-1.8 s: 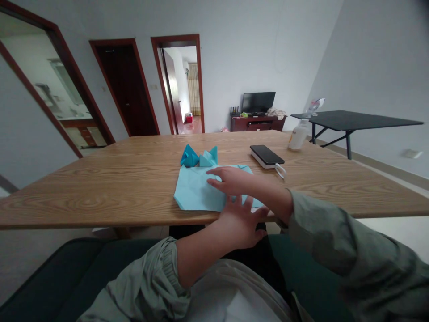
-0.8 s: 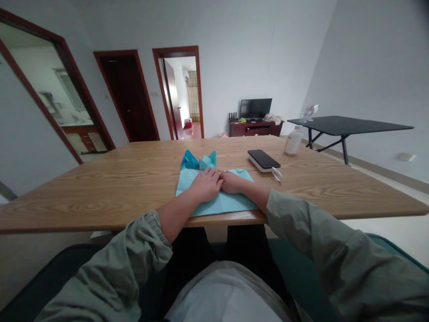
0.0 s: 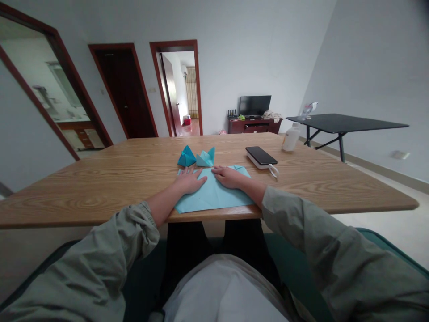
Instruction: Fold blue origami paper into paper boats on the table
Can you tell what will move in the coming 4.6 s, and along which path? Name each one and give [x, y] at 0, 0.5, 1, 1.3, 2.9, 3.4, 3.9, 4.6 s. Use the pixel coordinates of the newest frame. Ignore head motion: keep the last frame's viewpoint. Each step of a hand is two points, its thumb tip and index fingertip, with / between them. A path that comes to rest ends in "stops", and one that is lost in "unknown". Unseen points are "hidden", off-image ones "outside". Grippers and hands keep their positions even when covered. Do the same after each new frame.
light blue origami paper boat: [206, 159] [206, 159] [206, 159] [206, 159] [206, 159] [206, 159] [204, 159] [197, 149]
left hand: [207, 177]/[202, 169] [186, 202]/[187, 191] [181, 211]/[178, 216] [181, 214]/[176, 219] unknown
right hand: [216, 175]/[211, 171] [215, 176]/[211, 171] [215, 176]/[211, 171] [215, 176]/[211, 171] [215, 177]/[210, 172] [218, 152]/[218, 145] [218, 166]/[217, 163] [218, 166]/[218, 162]

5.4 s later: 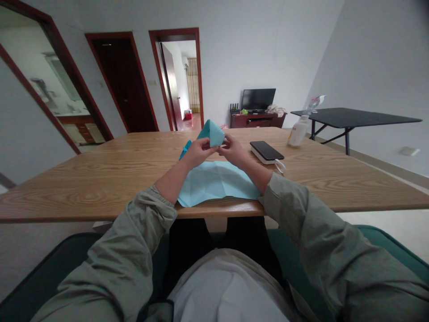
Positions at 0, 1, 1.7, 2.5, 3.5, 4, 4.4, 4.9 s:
light blue origami paper boat: [212, 134] [221, 137] [211, 140] [210, 152] [208, 144] [213, 146] [215, 147] [207, 147]
left hand: [220, 149]/[218, 147] [218, 153]/[210, 134] [208, 139]/[208, 143] [214, 147]/[211, 152] [217, 149]/[214, 146] [212, 148]/[212, 136] [211, 153]/[214, 138] [204, 144]/[204, 141]
right hand: [214, 148]/[215, 136] [226, 143]/[227, 147] [223, 146]/[219, 140] [217, 142]/[216, 155] [212, 156]/[210, 143] [214, 152]/[216, 136] [215, 152]/[216, 138] [218, 155]/[213, 137]

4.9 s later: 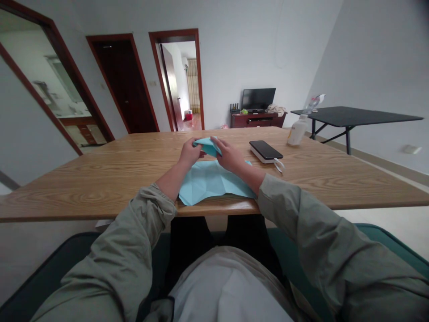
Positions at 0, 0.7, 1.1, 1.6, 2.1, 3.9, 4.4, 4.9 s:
left hand: [205, 144]/[204, 141] [213, 148]/[214, 141] [217, 151]/[211, 142] [217, 151]/[208, 145] [211, 149]/[211, 146] [209, 146]/[207, 146] unknown
right hand: [219, 154]/[213, 137] [210, 155]/[209, 141] [211, 155]/[212, 144] [213, 155]/[215, 140] [218, 150]/[218, 144] [207, 168]/[209, 161] [213, 161]/[213, 159] [221, 150]/[222, 148]

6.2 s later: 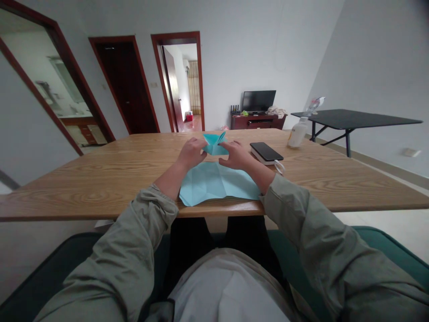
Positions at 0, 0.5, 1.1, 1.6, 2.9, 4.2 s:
left hand: [203, 153]/[207, 150] [215, 159]/[213, 157] [210, 157]/[214, 157] [210, 156]/[213, 149] [205, 141]/[198, 140] [201, 142]/[193, 144]
right hand: [220, 159]/[218, 147] [220, 157]/[219, 152] [223, 147]/[225, 152] [217, 149]/[218, 150] [228, 138]/[230, 139] [229, 135]/[231, 140]

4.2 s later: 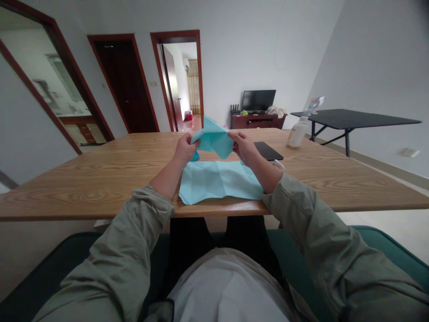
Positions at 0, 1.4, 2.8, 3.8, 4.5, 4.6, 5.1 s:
light blue origami paper boat: [214, 139] [217, 141] [224, 139] [227, 137] [207, 146] [203, 146] [210, 150]
left hand: [201, 141]/[193, 143] [208, 145]/[203, 140] [218, 152]/[211, 151] [205, 146]/[204, 142] [191, 122]/[188, 123] [193, 124]/[189, 124] [211, 138]/[210, 137]
right hand: [229, 133]/[231, 138] [222, 146]/[223, 141] [225, 143]/[226, 139] [237, 130]/[233, 128] [224, 142]/[223, 133] [223, 143]/[222, 135] [216, 153]/[217, 150]

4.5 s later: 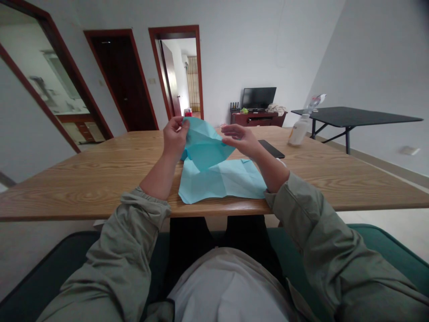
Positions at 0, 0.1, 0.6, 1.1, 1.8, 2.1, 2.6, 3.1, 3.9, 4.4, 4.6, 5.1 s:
light blue origami paper boat: [206, 145] [202, 144] [209, 148] [209, 144] [203, 135] [204, 145] [207, 145] [213, 136] [225, 114] [219, 123] [215, 144] [205, 142]
left hand: [189, 120]/[186, 120] [191, 121]/[187, 122] [209, 136]/[209, 135] [201, 133]/[201, 132] [185, 126]/[183, 128] [186, 126]/[186, 124] [189, 128]/[189, 125] [203, 139]/[194, 124] [207, 141]/[201, 134] [184, 126]/[177, 129] [184, 129]/[178, 131] [179, 126]/[175, 130]
right hand: [223, 140]/[222, 131] [222, 142]/[221, 133] [216, 152]/[216, 149] [218, 158]/[220, 150] [219, 143]/[222, 140] [218, 143]/[217, 138] [217, 147]/[216, 145] [238, 123]/[238, 124] [262, 111]/[259, 104] [267, 113]/[267, 110] [252, 128]/[255, 118] [230, 150]/[227, 146]

